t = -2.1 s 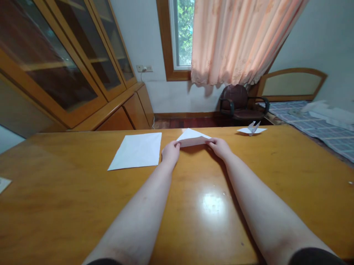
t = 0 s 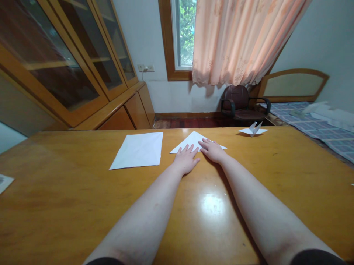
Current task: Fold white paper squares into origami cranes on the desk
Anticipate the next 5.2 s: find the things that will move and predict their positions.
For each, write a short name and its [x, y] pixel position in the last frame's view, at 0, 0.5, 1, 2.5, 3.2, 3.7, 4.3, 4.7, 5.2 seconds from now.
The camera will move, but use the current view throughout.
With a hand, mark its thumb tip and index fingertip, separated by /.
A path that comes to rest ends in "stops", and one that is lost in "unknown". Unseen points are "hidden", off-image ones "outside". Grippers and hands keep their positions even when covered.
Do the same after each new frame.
left hand: [200, 159]/[199, 149] [193, 153]/[186, 144] [189, 152]/[176, 144] [185, 147]/[184, 148] [191, 150]/[193, 145] [189, 149]/[189, 146] [186, 145]/[185, 140] [181, 141]/[180, 136] [180, 140]/[184, 135]
right hand: [201, 149]/[199, 142] [203, 147]/[206, 139] [206, 145]/[213, 138] [211, 141]/[211, 136] [214, 138]/[214, 139] [213, 136]/[210, 139] [203, 150]/[198, 146] [206, 146]/[203, 145] [202, 148]/[202, 144]

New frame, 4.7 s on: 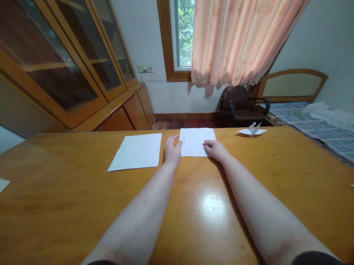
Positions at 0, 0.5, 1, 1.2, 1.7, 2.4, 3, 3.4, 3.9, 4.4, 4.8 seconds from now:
left hand: [180, 142]/[179, 137] [178, 141]/[182, 136] [180, 147]/[186, 139] [180, 150]/[184, 143] [185, 143]/[185, 145] [184, 148]/[181, 142] [181, 145]/[180, 146] [179, 146]/[177, 143] [191, 155]/[193, 148] [198, 160]/[198, 149] [198, 158]/[192, 147]
right hand: [205, 147]/[202, 146] [201, 149]/[201, 145] [202, 151]/[198, 150] [204, 149]/[200, 149] [203, 146]/[203, 144] [209, 145]/[208, 142] [216, 142]/[216, 138] [218, 142]/[217, 140] [207, 146]/[211, 142] [197, 151]/[195, 144] [199, 150]/[201, 141]

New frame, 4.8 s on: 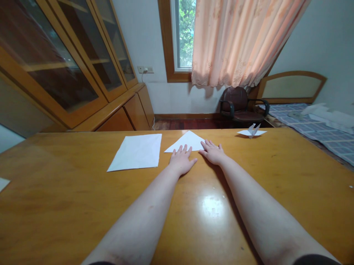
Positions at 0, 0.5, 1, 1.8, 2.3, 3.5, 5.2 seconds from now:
white paper square: [191, 142] [190, 142] [193, 144] [197, 140] [193, 143] [197, 146] [198, 146]
left hand: [197, 159]/[192, 147] [184, 151]/[170, 145] [184, 151]/[177, 142] [181, 147]/[184, 145] [179, 149]/[185, 146] [183, 151]/[175, 143] [188, 154]/[188, 146]
right hand: [199, 150]/[201, 142] [200, 149]/[203, 141] [204, 147]/[208, 143] [209, 141]/[209, 136] [210, 142]/[206, 141] [200, 152]/[201, 150] [198, 155]/[196, 150]

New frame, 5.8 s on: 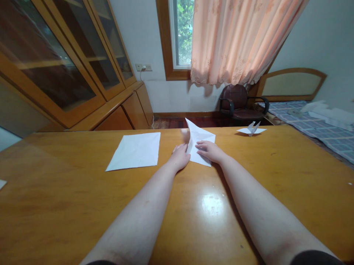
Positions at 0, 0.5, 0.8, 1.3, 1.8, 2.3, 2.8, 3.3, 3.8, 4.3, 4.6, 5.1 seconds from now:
left hand: [189, 154]/[192, 145] [192, 158]/[197, 147] [197, 162]/[197, 148] [197, 161]/[197, 148] [198, 161]/[202, 158] [196, 159]/[199, 156] [196, 160]/[194, 147] [194, 158]/[196, 150] [196, 161]/[197, 154] [196, 160]/[196, 151] [197, 161]/[196, 149] [198, 161]/[197, 153]

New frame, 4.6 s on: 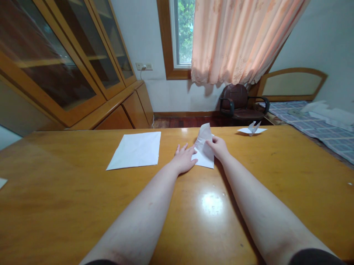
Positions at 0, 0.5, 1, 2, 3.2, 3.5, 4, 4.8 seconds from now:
left hand: [197, 160]/[197, 148] [198, 160]/[197, 153] [200, 162]/[194, 148] [189, 151]/[187, 144] [184, 152]/[187, 148] [184, 152]/[187, 148] [184, 152]/[187, 149] [187, 155]/[194, 145]
right hand: [207, 142]/[205, 142] [202, 144]/[201, 146] [199, 152]/[196, 150] [198, 159]/[193, 149] [198, 167]/[192, 148] [197, 163]/[192, 149] [198, 165]/[192, 149] [207, 137]/[205, 146]

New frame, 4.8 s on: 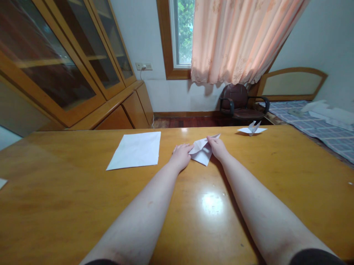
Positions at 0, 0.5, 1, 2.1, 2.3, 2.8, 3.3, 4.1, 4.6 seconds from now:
left hand: [188, 155]/[194, 145] [197, 155]/[196, 149] [195, 157]/[194, 147] [197, 158]/[197, 149] [196, 158]/[197, 150] [197, 159]/[198, 150] [198, 159]/[196, 145] [197, 158]/[196, 144] [194, 155]/[192, 145]
right hand: [207, 137]/[205, 146] [205, 141]/[205, 145] [202, 144]/[202, 148] [206, 140]/[213, 147] [208, 137]/[210, 146] [205, 142]/[209, 148] [205, 143]/[208, 149] [209, 146]/[209, 150] [201, 147]/[200, 146]

